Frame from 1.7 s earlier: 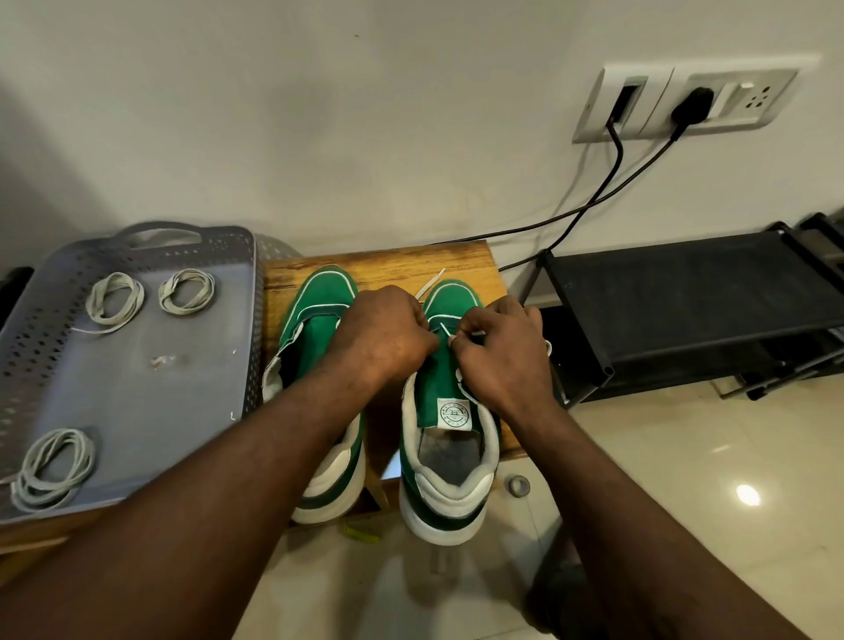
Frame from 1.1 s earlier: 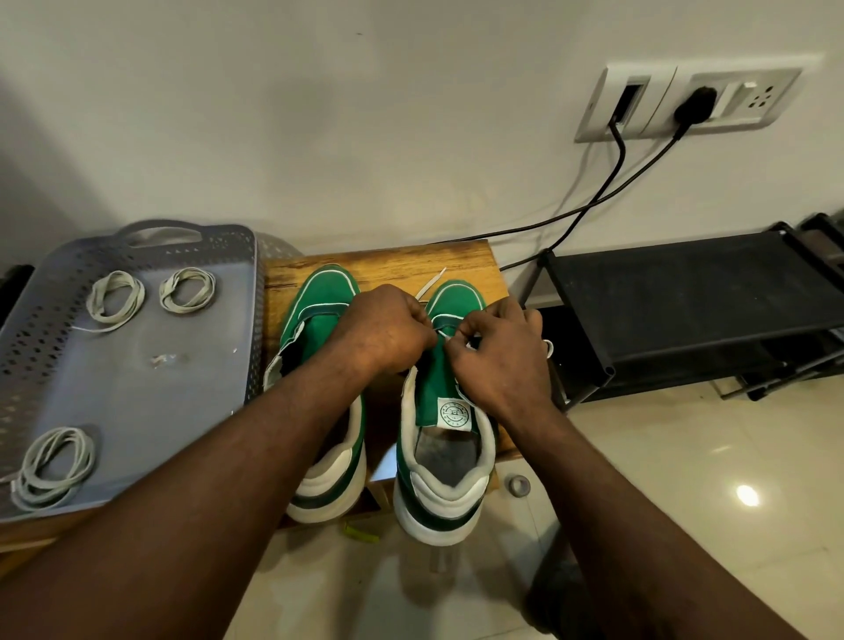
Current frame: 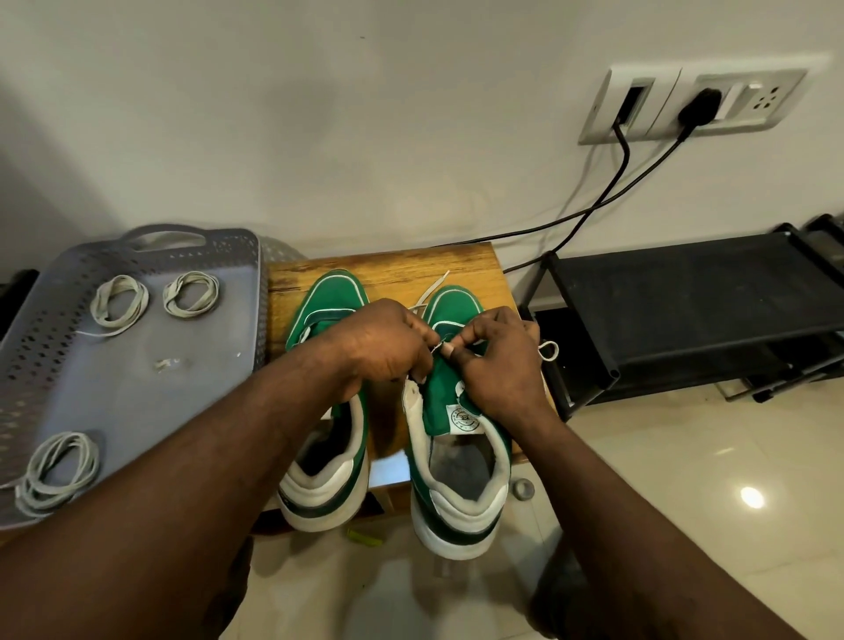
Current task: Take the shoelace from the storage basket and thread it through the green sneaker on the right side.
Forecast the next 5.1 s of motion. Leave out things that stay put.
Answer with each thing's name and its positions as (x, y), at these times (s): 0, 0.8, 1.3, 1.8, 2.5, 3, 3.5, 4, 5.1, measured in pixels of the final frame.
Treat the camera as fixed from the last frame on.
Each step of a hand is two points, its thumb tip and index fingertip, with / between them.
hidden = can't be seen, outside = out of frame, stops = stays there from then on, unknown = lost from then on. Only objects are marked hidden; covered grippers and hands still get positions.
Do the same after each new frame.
green and white sneaker: (456, 420) (452, 419) (454, 420) (452, 419) (453, 419) (452, 419) (451, 421) (448, 419) (438, 407)
white shoelace: (442, 342) (438, 340) (446, 343) (442, 345) (439, 343) (423, 340) (437, 340) (466, 335) (459, 330)
left hand: (419, 382)/(445, 356) (420, 381)/(436, 340) (418, 319)/(419, 324) (418, 324)/(409, 336) (417, 335)/(404, 322) (403, 289)/(389, 286) (419, 332)/(407, 328) (404, 324)/(405, 323) (423, 321)/(405, 313)
right hand: (444, 345)/(453, 350) (445, 344)/(447, 350) (441, 351)/(449, 316) (444, 349)/(449, 309) (438, 347)/(448, 303) (429, 350)/(438, 306) (444, 337)/(471, 332) (493, 311)/(519, 304) (479, 326)/(480, 320)

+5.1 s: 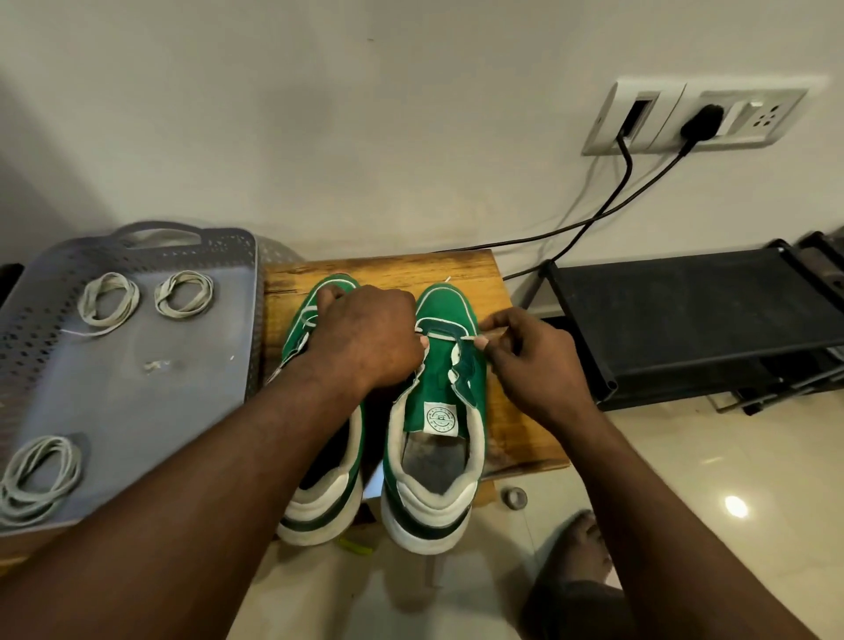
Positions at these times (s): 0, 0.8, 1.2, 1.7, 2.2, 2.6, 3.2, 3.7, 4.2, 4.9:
green and white sneaker: (439, 417) (436, 420) (437, 422) (439, 425) (439, 425) (443, 425) (457, 429) stops
white shoelace: (462, 338) (536, 303) (563, 291) (457, 336) (470, 344) (462, 345) (419, 346) (410, 331) (421, 336) (556, 290)
left hand: (426, 328)/(407, 320) (422, 346)/(408, 356) (427, 348)/(416, 355) (428, 247)/(443, 272) (379, 324)/(385, 254) (437, 334)/(428, 327) (399, 330)/(411, 342) (397, 320)/(410, 327) (393, 313)/(365, 349) unknown
right hand: (482, 335)/(482, 329) (655, 241)/(605, 236) (669, 238)/(641, 232) (480, 335)/(501, 303) (524, 341)/(527, 333) (449, 361)/(483, 340) (456, 374)/(478, 364) (461, 368)/(488, 344) (495, 341)/(504, 324) outside

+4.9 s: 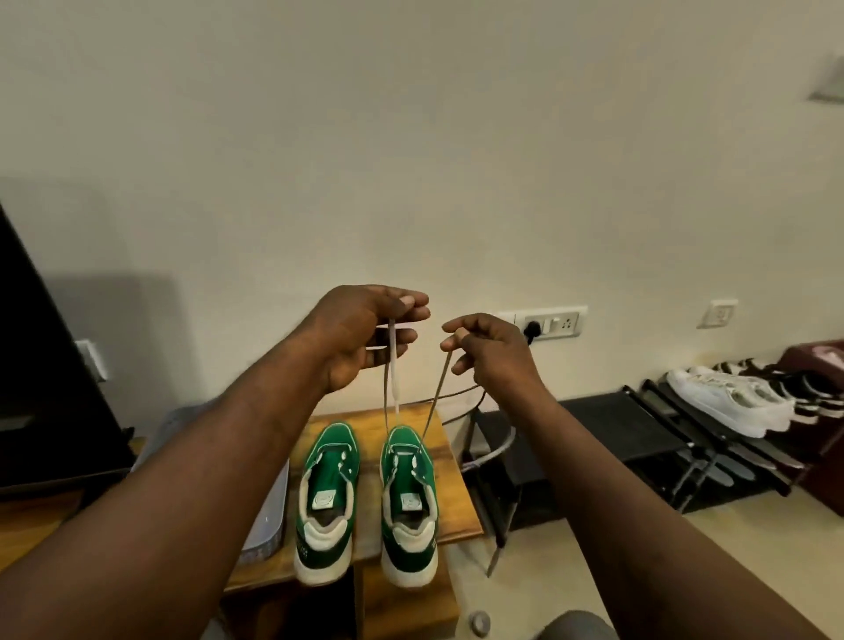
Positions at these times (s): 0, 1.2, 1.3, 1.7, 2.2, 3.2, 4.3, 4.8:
white shoelace: (400, 396) (405, 455) (408, 453) (396, 465) (391, 466) (409, 369) (403, 353) (401, 350)
left hand: (403, 305)/(424, 304) (400, 398)/(400, 381) (394, 429)/(394, 411) (398, 439)/(376, 456) (379, 444)/(383, 452) (382, 199)/(397, 204) (403, 180)/(395, 185) (397, 174)/(384, 183)
right hand: (465, 336)/(447, 331) (443, 381)/(437, 384) (441, 412)/(437, 414) (402, 460)/(425, 447) (402, 462)/(428, 442) (478, 247)/(459, 258) (492, 208)/(454, 210) (493, 202)/(454, 200)

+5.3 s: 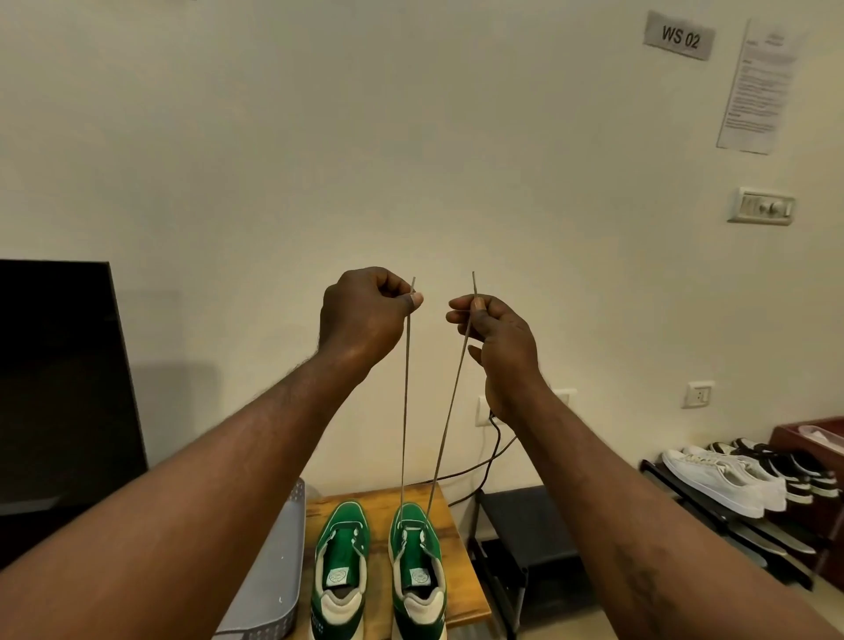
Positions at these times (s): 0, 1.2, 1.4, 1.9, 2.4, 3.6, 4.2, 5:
white shoelace: (419, 409) (419, 524) (415, 525) (411, 537) (410, 539) (412, 538) (417, 547) (417, 551)
left hand: (417, 291)/(409, 297) (416, 523)/(408, 526) (419, 549)/(408, 534) (392, 548)/(406, 535) (402, 556)/(407, 534) (407, 554)/(412, 536) (405, 531)/(400, 539) (401, 538)/(409, 536)
right hand: (479, 307)/(454, 308) (438, 529)/(436, 540) (428, 527)/(425, 533) (419, 538)/(417, 539) (417, 540)/(413, 540) (419, 548)/(416, 547) (411, 557)/(410, 545) (414, 559)/(411, 547)

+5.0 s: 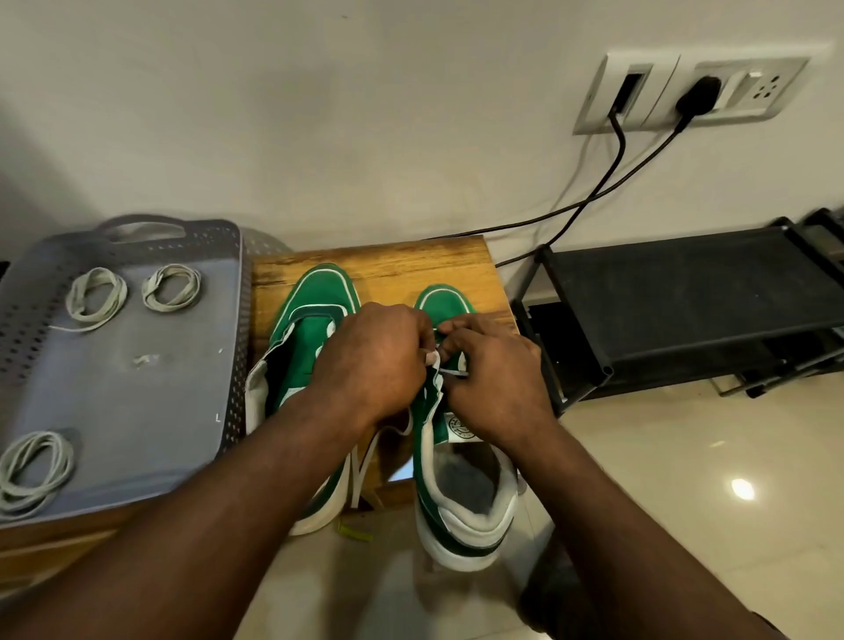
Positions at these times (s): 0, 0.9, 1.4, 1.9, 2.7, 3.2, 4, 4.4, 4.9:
white shoelace: (444, 367) (439, 364) (401, 360) (403, 343) (429, 349) (436, 342) (446, 324) (466, 301) (471, 316)
left hand: (417, 347)/(431, 344) (424, 351)/(411, 361) (418, 302)/(390, 287) (396, 250)/(414, 273) (419, 350)/(418, 357) (420, 332)/(423, 304) (465, 260)/(494, 261) (450, 237)/(480, 236) (463, 287)/(484, 283)
right hand: (438, 377)/(434, 358) (437, 375)/(439, 344) (437, 372)/(442, 335) (442, 369)/(450, 328) (443, 360)/(446, 334) (443, 369)/(448, 317) (465, 306)/(475, 283) (509, 307)/(506, 312) (492, 312)/(490, 316)

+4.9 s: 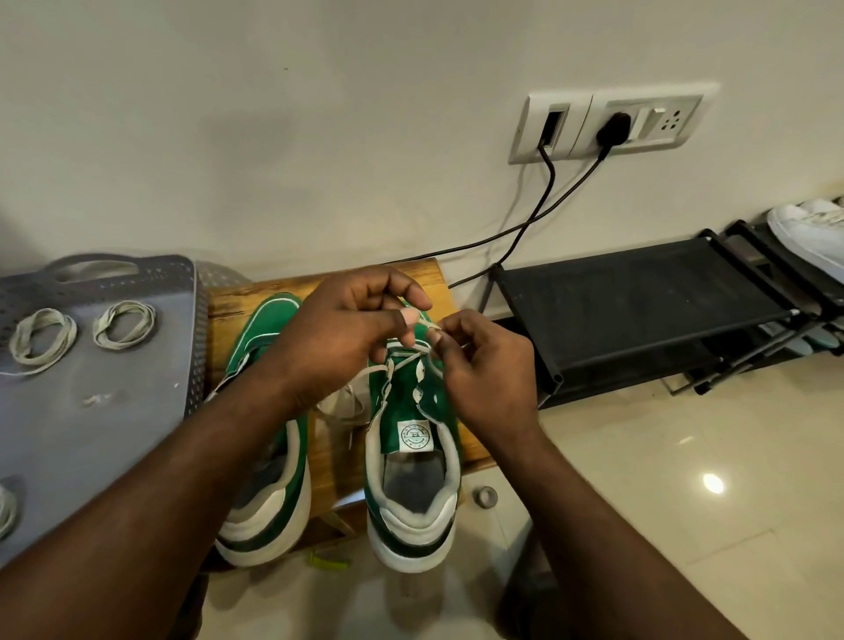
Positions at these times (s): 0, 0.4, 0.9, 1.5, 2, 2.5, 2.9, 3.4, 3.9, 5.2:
white shoelace: (415, 337) (412, 357) (418, 330) (423, 347) (371, 298) (406, 353) (411, 352) (422, 358) stops
left hand: (403, 311)/(422, 307) (407, 328)/(435, 332) (395, 280)/(414, 256) (428, 348)/(422, 365) (284, 193)/(313, 203) (398, 350)/(421, 340) (401, 346)/(403, 354) (419, 359)/(417, 366) (418, 362)/(423, 372) (416, 365)/(417, 364)
right hand: (437, 331)/(435, 335) (427, 334)/(423, 329) (430, 350)/(433, 361) (446, 327)/(433, 328) (473, 350)/(468, 360) (425, 346)/(421, 352) (390, 398)/(415, 361) (455, 368)/(441, 365) (463, 377)/(438, 368) (460, 378)/(436, 369)

